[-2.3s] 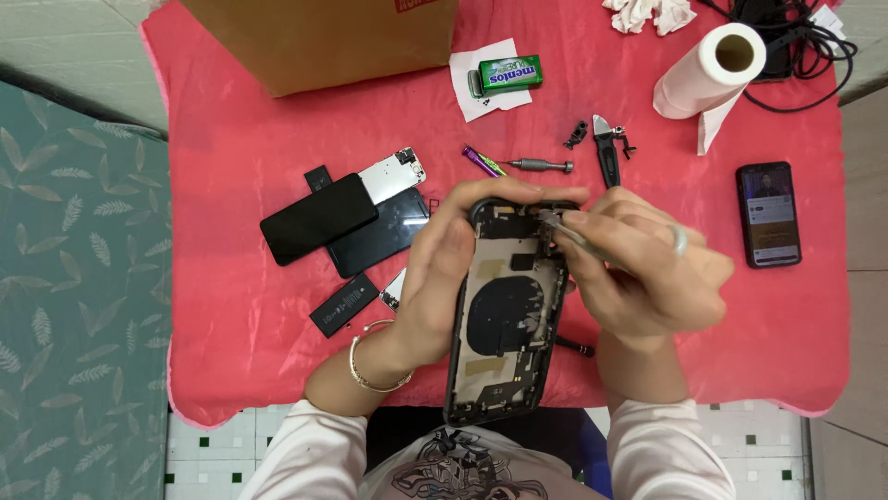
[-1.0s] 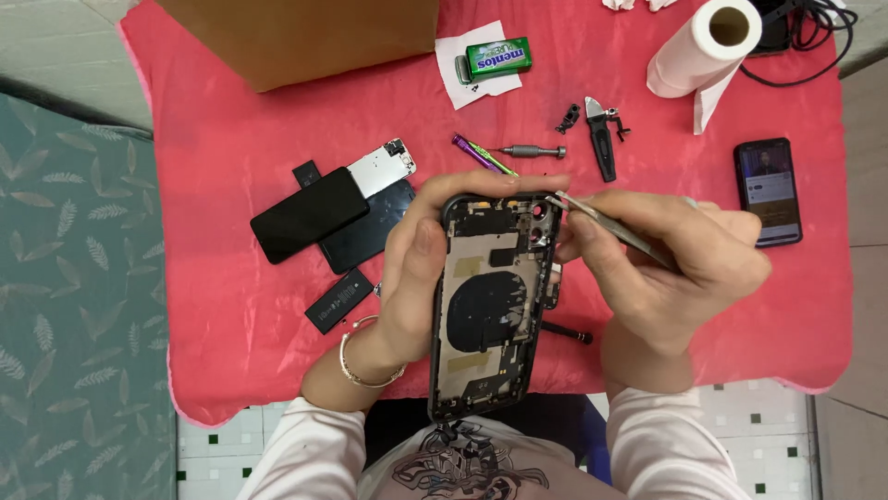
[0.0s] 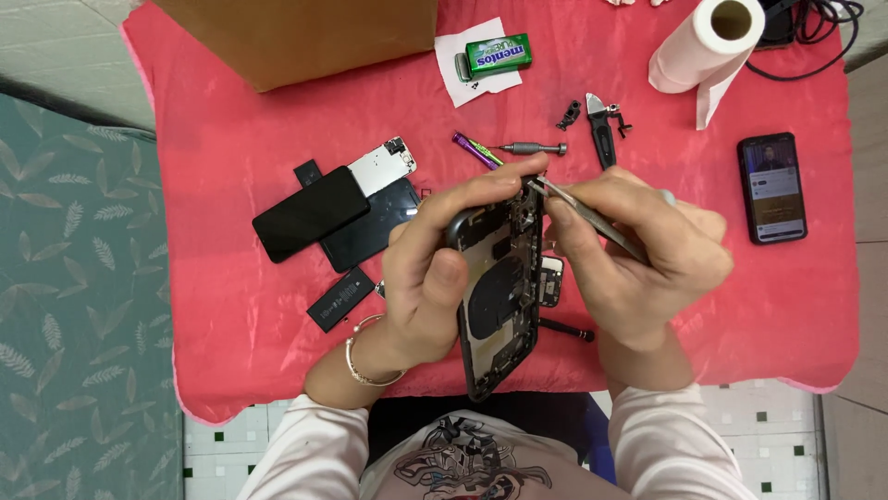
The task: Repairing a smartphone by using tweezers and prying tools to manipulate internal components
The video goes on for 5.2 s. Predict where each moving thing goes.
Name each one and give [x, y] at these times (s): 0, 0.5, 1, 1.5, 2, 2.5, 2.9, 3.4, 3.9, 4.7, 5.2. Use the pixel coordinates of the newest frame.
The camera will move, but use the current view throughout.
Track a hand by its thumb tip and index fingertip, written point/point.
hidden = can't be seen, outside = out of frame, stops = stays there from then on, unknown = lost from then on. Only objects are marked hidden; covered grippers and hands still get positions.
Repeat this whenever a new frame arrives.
open black phone housing: [501, 292] [497, 301] [494, 306] [479, 306] [458, 308] [441, 324] [445, 327] [449, 325] [454, 327] stops
metal tweezers: [594, 221] [586, 230] [571, 230] [587, 227] [590, 231] [533, 240] [526, 242] [521, 240] [519, 240] [532, 260] [593, 254]
left hand: [450, 259]/[512, 191] [438, 263]/[509, 202] [433, 251]/[506, 197] [420, 208]/[492, 189] [396, 196]/[477, 183] [397, 210]/[474, 205] [414, 222]/[486, 215] [428, 222]/[492, 215] [445, 223]/[499, 220] [448, 224]/[507, 220] [434, 230]/[503, 222]
right hand: [554, 194]/[564, 195] [548, 208]/[561, 203] [538, 217]/[551, 201] [547, 213]/[568, 203] [555, 196]/[567, 198] [536, 222]/[553, 229] [541, 226]/[544, 252] [541, 228]/[545, 248] [538, 229]/[537, 246] [540, 248]/[542, 257] [557, 233]/[581, 231]

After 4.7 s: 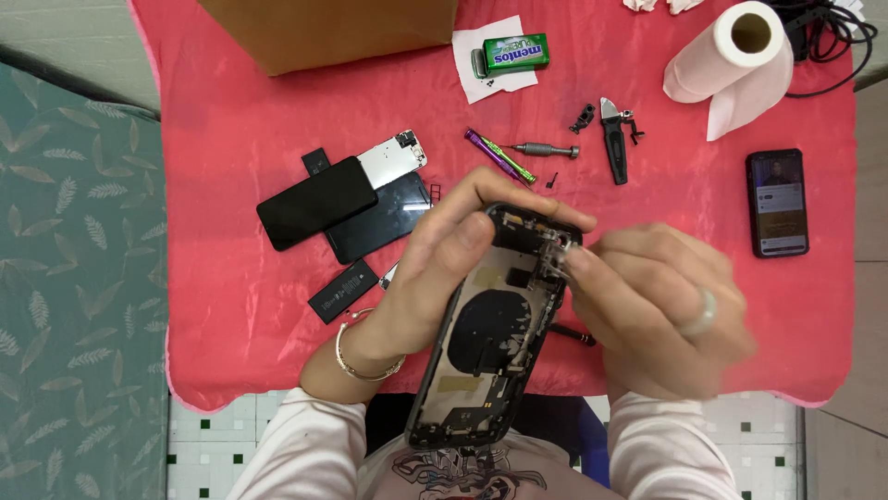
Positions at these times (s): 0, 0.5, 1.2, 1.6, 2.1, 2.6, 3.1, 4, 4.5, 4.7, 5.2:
open black phone housing: [491, 326] [490, 331] [502, 332] [499, 329] [510, 328] [505, 334] [500, 329] [512, 333] [517, 335] [515, 333] [523, 274]
metal tweezers: [562, 262] [621, 260] [630, 258] [627, 258] [623, 255] [587, 256] [618, 255] [593, 249] stops
left hand: [490, 221]/[543, 220] [480, 227]/[539, 222] [486, 238]/[539, 220] [476, 231]/[531, 220] [492, 241]/[539, 222] [479, 248]/[529, 222] [476, 225]/[530, 215] [492, 242]/[534, 217] [500, 248]/[538, 222] [503, 245]/[544, 225] [452, 194]/[477, 169]
right hand: [570, 250]/[572, 260] [584, 236]/[609, 236] [588, 232]/[607, 233] [586, 236]/[607, 232] [586, 235]/[610, 226] [567, 246]/[584, 236] [586, 232]/[606, 226] [571, 237]/[591, 228] [572, 239]/[587, 226] [571, 238]/[587, 224] [623, 187]/[594, 156]

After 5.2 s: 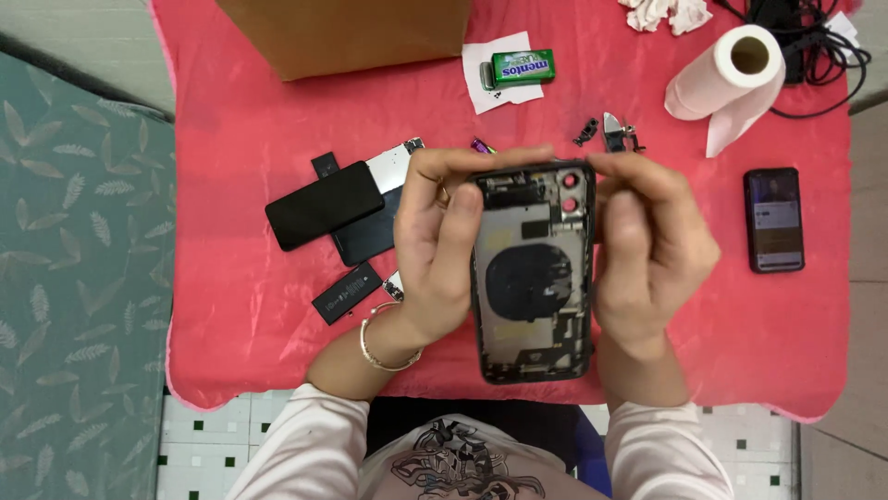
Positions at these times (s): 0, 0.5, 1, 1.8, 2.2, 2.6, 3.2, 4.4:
open black phone housing: [533, 272] [535, 260] [555, 254] [792, 188] [750, 183] [726, 185] [710, 186] [701, 180]
metal tweezers: [605, 255] [608, 256] [634, 238] [786, 202] [872, 182] [845, 177] [823, 173] [811, 170]
left hand: [470, 192]/[493, 170] [520, 193]/[515, 168] [503, 174]/[503, 165] [499, 102]/[501, 102] [490, 93]/[489, 86] [485, 97]/[489, 89] [483, 102]/[478, 95] [484, 151]/[482, 134]
right hand: [629, 193]/[602, 164] [565, 214]/[587, 186] [595, 203]/[619, 168] outside [833, 141]/[861, 110] [807, 136]/[833, 103] [786, 131]/[798, 105] [779, 126]/[801, 105]

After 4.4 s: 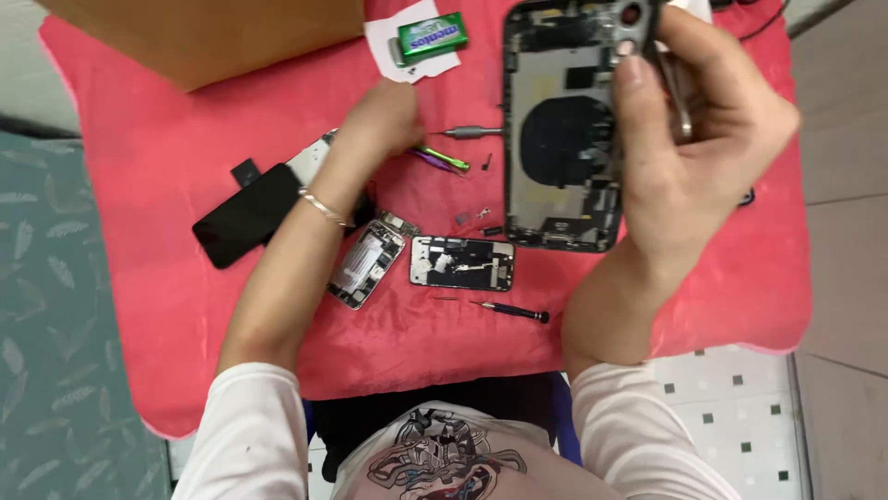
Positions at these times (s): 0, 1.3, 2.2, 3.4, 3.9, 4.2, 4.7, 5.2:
open black phone housing: [569, 128] [460, 172] [378, 249] [409, 285] [406, 289] stops
metal tweezers: [674, 97] [559, 112] [525, 171] [516, 220] [512, 226] [503, 224] [506, 221] [514, 218]
left hand: [409, 128]/[405, 110] [265, 114]/outside [308, 127]/[412, 113] [358, 182]/[471, 161] [357, 182]/[466, 161] [351, 184]/[462, 161] [352, 180]/[467, 160] [347, 187]/[463, 163]
right hand: [630, 54]/[652, 25] [497, 87]/[512, 46] [491, 161]/[517, 139] [483, 199]/[499, 178] [476, 195]/[490, 181] [460, 201]/[477, 184] [465, 191]/[479, 182] [481, 199]/[492, 172]

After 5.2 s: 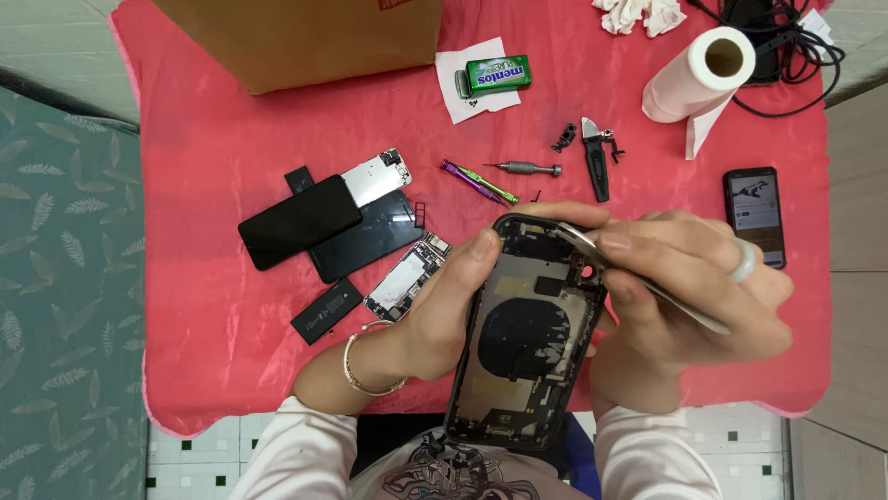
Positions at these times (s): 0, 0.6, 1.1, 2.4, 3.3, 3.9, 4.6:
metal tweezers: [645, 279] [641, 286] [634, 285] [626, 283] [624, 293] [565, 254] [653, 274]
left hand: [495, 231]/[591, 219] [497, 244]/[594, 221] [506, 245]/[602, 217] [504, 241]/[596, 215] [512, 254]/[598, 214] [491, 253]/[567, 199] [494, 225]/[585, 204]
right hand: [613, 257]/[624, 232] [606, 267]/[622, 243] [587, 253]/[605, 239] [582, 261]/[600, 241] [582, 258]/[606, 243] [555, 259]/[568, 243] [614, 246]/[628, 223]

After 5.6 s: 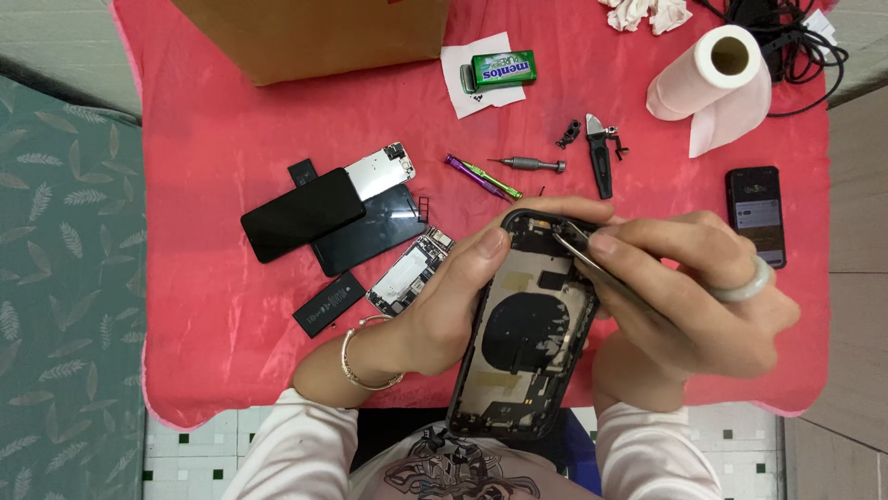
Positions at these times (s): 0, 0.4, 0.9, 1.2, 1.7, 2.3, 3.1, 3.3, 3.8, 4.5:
open black phone housing: [527, 326] [526, 333] [528, 331] [531, 332] [531, 332] [530, 336] [527, 339] [529, 342] [524, 345] [532, 346]
metal tweezers: [610, 275] [596, 266] [586, 263] [583, 263] [583, 267] [581, 264] [571, 267] [573, 270] [587, 271] [571, 267]
left hand: [512, 229]/[602, 210] [511, 238]/[608, 216] [512, 240]/[607, 222] [516, 243]/[610, 222] [514, 241]/[608, 223] [515, 248]/[608, 229] [518, 252]/[610, 237] [520, 252]/[610, 238] [512, 252]/[605, 237] [523, 258]/[611, 242]
right hand: [583, 234]/[607, 240] [602, 233]/[607, 247] [607, 231]/[600, 246] [611, 225]/[593, 241] [630, 239]/[615, 253] [621, 229]/[600, 255] [603, 237]/[587, 257] [595, 236]/[594, 260] [606, 235]/[607, 257] [609, 240]/[592, 265]

